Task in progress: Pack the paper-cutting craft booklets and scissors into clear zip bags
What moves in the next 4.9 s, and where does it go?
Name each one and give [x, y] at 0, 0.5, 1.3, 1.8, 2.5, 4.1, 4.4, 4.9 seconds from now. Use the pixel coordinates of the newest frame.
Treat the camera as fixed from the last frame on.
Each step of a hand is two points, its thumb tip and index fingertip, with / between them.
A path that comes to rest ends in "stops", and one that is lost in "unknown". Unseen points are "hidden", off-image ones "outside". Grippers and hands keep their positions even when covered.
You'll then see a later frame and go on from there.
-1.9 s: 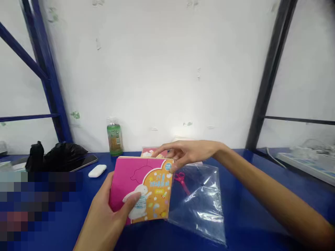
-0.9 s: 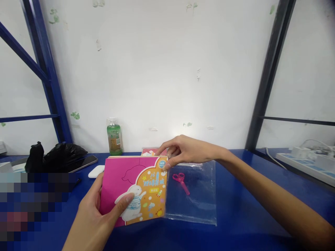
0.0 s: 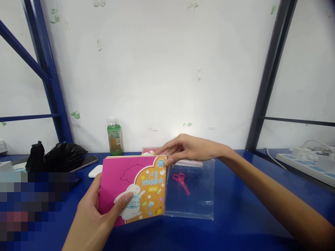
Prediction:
pink craft booklet with rabbit cover: [133, 189] [133, 189] [138, 190] [142, 187] [133, 134] [153, 190] stops
clear zip bag: [189, 189] [189, 188] [186, 188] [177, 188] [146, 173] [153, 188] stops
pink plastic scissors: [181, 182] [181, 182] [181, 182] [181, 182] [181, 182] [186, 190] [184, 166] [179, 105]
left hand: [136, 187]/[121, 171] [135, 183]/[121, 171] [139, 191]/[126, 169] [143, 189]/[128, 168] [125, 174]/[112, 159] [141, 176]/[136, 168] stops
right hand: [166, 166]/[153, 158] [168, 166]/[153, 155] [166, 167]/[150, 159] [159, 169]/[147, 153] [157, 137]/[149, 144] [166, 170]/[164, 169] [175, 160]/[171, 161] [186, 106]/[180, 105]

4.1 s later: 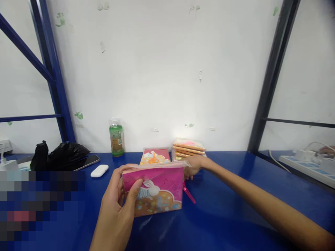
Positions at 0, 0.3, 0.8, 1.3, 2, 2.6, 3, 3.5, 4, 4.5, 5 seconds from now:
pink plastic scissors: [187, 191] [186, 166] [181, 106] [161, 137] [162, 136] [164, 143] [166, 156] [158, 160] [166, 147] [159, 154] [157, 175]
right hand: [167, 171]/[165, 170] [177, 160]/[172, 162] [188, 107]/[182, 106] [173, 134]/[160, 132] [174, 130]/[160, 131] [184, 134]/[164, 141] [172, 144]/[164, 154] [166, 155]/[153, 162] [166, 137]/[167, 141] [159, 144]/[160, 147] [154, 165]/[150, 160]

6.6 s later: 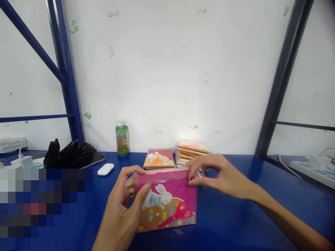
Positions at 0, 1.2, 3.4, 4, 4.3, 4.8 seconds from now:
pink craft booklet with rabbit cover: [166, 201] [195, 139] stops
clear zip bag: [166, 199] [195, 138] stops
pink plastic scissors: [175, 215] [201, 146] [198, 140] stops
left hand: [149, 180]/[142, 174] [118, 174]/[126, 169] [170, 178]/[176, 179] [170, 181]/[175, 182] [169, 182]/[174, 184] [171, 166]/[161, 172]
right hand: [190, 182]/[190, 180] [207, 122]/[206, 133] [219, 148]/[210, 146] [214, 148]/[207, 147] [214, 148]/[207, 147] [217, 149]/[218, 159]

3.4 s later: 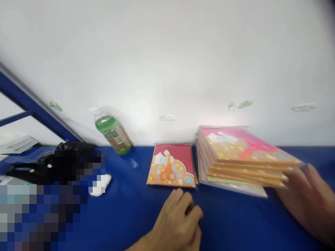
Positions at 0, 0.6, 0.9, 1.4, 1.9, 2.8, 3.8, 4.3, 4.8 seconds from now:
left hand: [189, 217]/[200, 221] [189, 215]/[197, 215] [188, 212]/[194, 214] [190, 191]/[172, 207] [184, 191]/[163, 196] outside/[157, 237] [164, 242]/[162, 238] [161, 234]/[162, 237] unknown
right hand: [306, 166]/[273, 151] [289, 161]/[263, 149] [291, 162]/[264, 148] [298, 164]/[290, 180] [291, 165]/[311, 196] [290, 165]/[309, 192] [288, 165]/[309, 192] [288, 163]/[307, 190] [290, 161]/[310, 191]

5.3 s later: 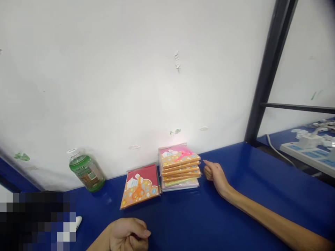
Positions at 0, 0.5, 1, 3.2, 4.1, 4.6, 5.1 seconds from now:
red craft paper booklet: [141, 185] [141, 185] [141, 185] [158, 225] [170, 239] [172, 222] [168, 218]
orange and white rabbit cover card: [139, 191] [139, 191] [139, 191] [148, 231] [156, 241] [160, 224] [157, 212]
orange plastic scissors: [139, 190] [139, 190] [139, 190] [143, 222] [154, 230] [158, 218] [156, 208]
clear zip bag: [141, 185] [141, 185] [141, 185] [153, 230] [161, 250] [145, 246] [114, 228]
left hand: [152, 236]/[130, 238] [153, 231]/[137, 243] [153, 202]/[164, 219] [125, 223]/[137, 231] [137, 217]/[144, 242] [133, 206]/[135, 233] [115, 191]/[115, 195]
right hand: [202, 159]/[209, 172] [202, 160]/[210, 174] [200, 162]/[212, 176] [203, 202]/[206, 211] [172, 214]/[183, 224] [175, 207]/[181, 215] [170, 215]/[173, 207]

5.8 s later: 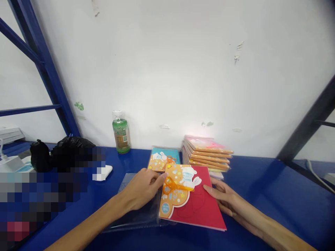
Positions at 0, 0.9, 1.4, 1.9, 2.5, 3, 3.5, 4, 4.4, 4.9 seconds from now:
red craft paper booklet: [191, 196] [193, 201] [243, 221] [242, 214] stops
orange and white rabbit cover card: [176, 190] [175, 191] [184, 210] [193, 217] stops
orange plastic scissors: [175, 185] [174, 188] [177, 191] [186, 208] stops
clear zip bag: [137, 208] [137, 208] [137, 208] [137, 208] [140, 204] [138, 211] [131, 213] stops
bagged blue craft booklet set: [164, 158] [164, 158] [164, 158] [164, 158] [164, 158] [164, 158] [164, 158] [167, 160] [161, 156] [162, 175]
left hand: [168, 174]/[156, 194] [170, 175]/[158, 186] [176, 184]/[160, 197] [163, 173]/[164, 172] [157, 166]/[158, 167] [158, 172]/[159, 163] [154, 172]/[158, 162] [155, 158]/[157, 157] [143, 148]/[144, 148] [147, 152]/[149, 154]
right hand: [203, 183]/[194, 183] [203, 189]/[194, 191] [243, 204]/[240, 211] [236, 168]/[249, 191] [233, 165]/[242, 180] [232, 166]/[243, 180] [232, 167]/[243, 181] [232, 166]/[243, 180] [231, 166]/[243, 180] [241, 152]/[232, 162]

